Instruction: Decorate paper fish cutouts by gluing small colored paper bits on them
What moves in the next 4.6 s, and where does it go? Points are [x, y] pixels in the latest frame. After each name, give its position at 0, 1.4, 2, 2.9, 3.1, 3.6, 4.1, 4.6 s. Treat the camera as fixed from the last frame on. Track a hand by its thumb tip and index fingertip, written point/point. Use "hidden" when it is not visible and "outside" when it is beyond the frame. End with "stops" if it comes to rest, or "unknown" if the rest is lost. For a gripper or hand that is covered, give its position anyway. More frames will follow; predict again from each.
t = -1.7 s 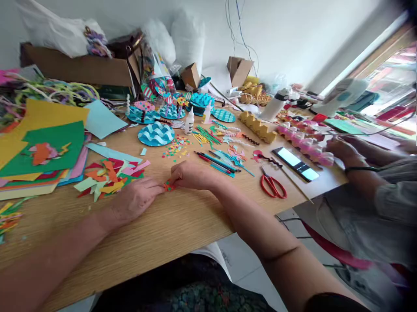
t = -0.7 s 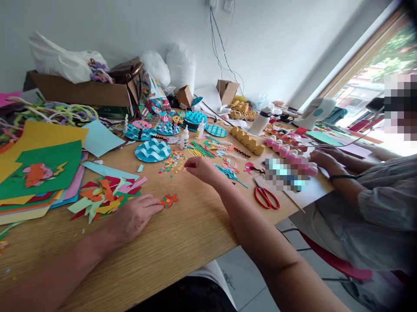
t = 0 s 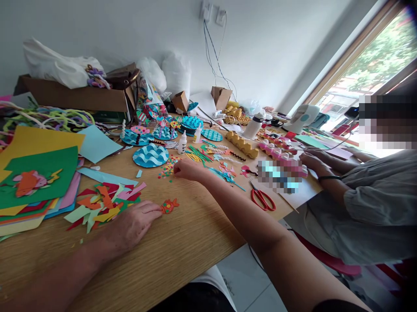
left hand: [151, 216]/[165, 215] [152, 215]/[166, 215] [152, 216]/[164, 215] [151, 199]/[155, 194] [149, 199]/[153, 196] [147, 199]/[150, 198] [149, 201]/[150, 198] [153, 204]/[155, 203]
right hand: [178, 175]/[176, 175] [178, 169]/[174, 170] [166, 175]/[166, 175] [151, 195]/[152, 196] [149, 196]/[151, 199] [144, 202]/[147, 202] [149, 199]/[149, 202] [148, 202]/[151, 206]

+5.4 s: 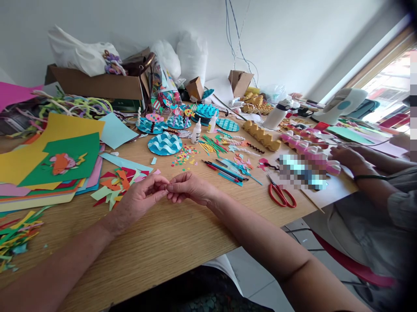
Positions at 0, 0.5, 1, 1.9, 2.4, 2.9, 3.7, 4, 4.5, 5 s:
tiny colored paper bit: [167, 186] [166, 181] [165, 183] [168, 187] [166, 185] [168, 188] [180, 192] hidden hidden hidden
left hand: [168, 191]/[171, 189] [166, 184]/[166, 186] [169, 186]/[166, 188] [159, 191]/[168, 190] [165, 187]/[167, 187] [167, 187]/[167, 192] [168, 198]/[177, 199] [166, 199]/[178, 200] stops
right hand: [165, 189]/[167, 193] [168, 181]/[167, 186] [167, 184]/[166, 188] [167, 189]/[169, 191] [169, 186]/[170, 189] [170, 188]/[171, 190] [187, 190]/[183, 195] [185, 192]/[180, 197] [183, 192]/[179, 196] [182, 194]/[180, 196]

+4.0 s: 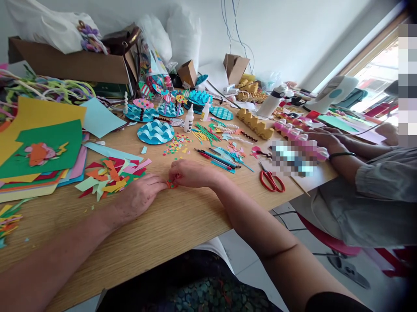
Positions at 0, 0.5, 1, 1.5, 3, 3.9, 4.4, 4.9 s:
right hand: [177, 181]/[172, 186] [175, 181]/[171, 185] [174, 183]/[172, 184] [176, 180]/[170, 184] [174, 180]/[169, 183] [180, 173]/[175, 176] [186, 153]/[182, 155] [180, 157]/[176, 158]

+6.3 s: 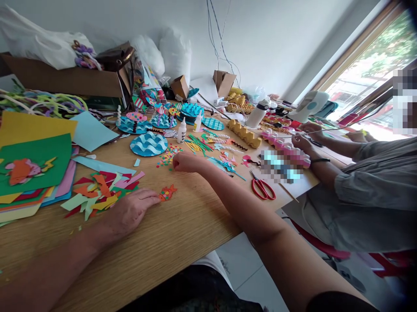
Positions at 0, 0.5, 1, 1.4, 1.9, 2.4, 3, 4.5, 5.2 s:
tiny yellow paper bit: hidden hidden hidden hidden hidden hidden hidden [178, 165] [166, 171]
left hand: [144, 201]/[163, 200] [146, 201]/[162, 201] [146, 201]/[163, 201] [145, 201]/[164, 201] [145, 201]/[164, 201] [146, 200]/[163, 200] [145, 201]/[163, 200] [147, 199]/[161, 200] [170, 173]/[170, 175]
right hand: [179, 169]/[175, 170] [173, 175]/[172, 177] [177, 175]/[175, 177] [186, 168]/[183, 170] [183, 170]/[180, 172] [183, 165]/[180, 167] [195, 150]/[190, 148] [179, 167]/[179, 169] [165, 170]/[168, 171]

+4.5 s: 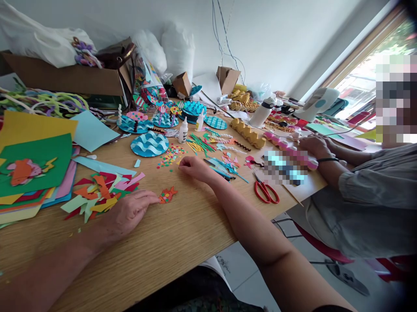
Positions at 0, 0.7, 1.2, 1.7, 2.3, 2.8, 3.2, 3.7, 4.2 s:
tiny yellow paper bit: [179, 166] [166, 173] [163, 174] [165, 172] [165, 170] [169, 171] stops
left hand: [147, 202]/[161, 202] [170, 176]/[170, 177] [166, 176]/[167, 180] [165, 176]/[166, 179] [164, 170]/[165, 174] [165, 170]/[166, 173] [165, 172]/[167, 173] [167, 171]/[168, 172] [169, 173]/[169, 176]
right hand: [180, 168]/[180, 170] [165, 173]/[168, 174] [162, 175]/[165, 176] [166, 173]/[168, 175] [181, 164]/[182, 167] [169, 171]/[171, 177] [170, 173]/[172, 175] stops

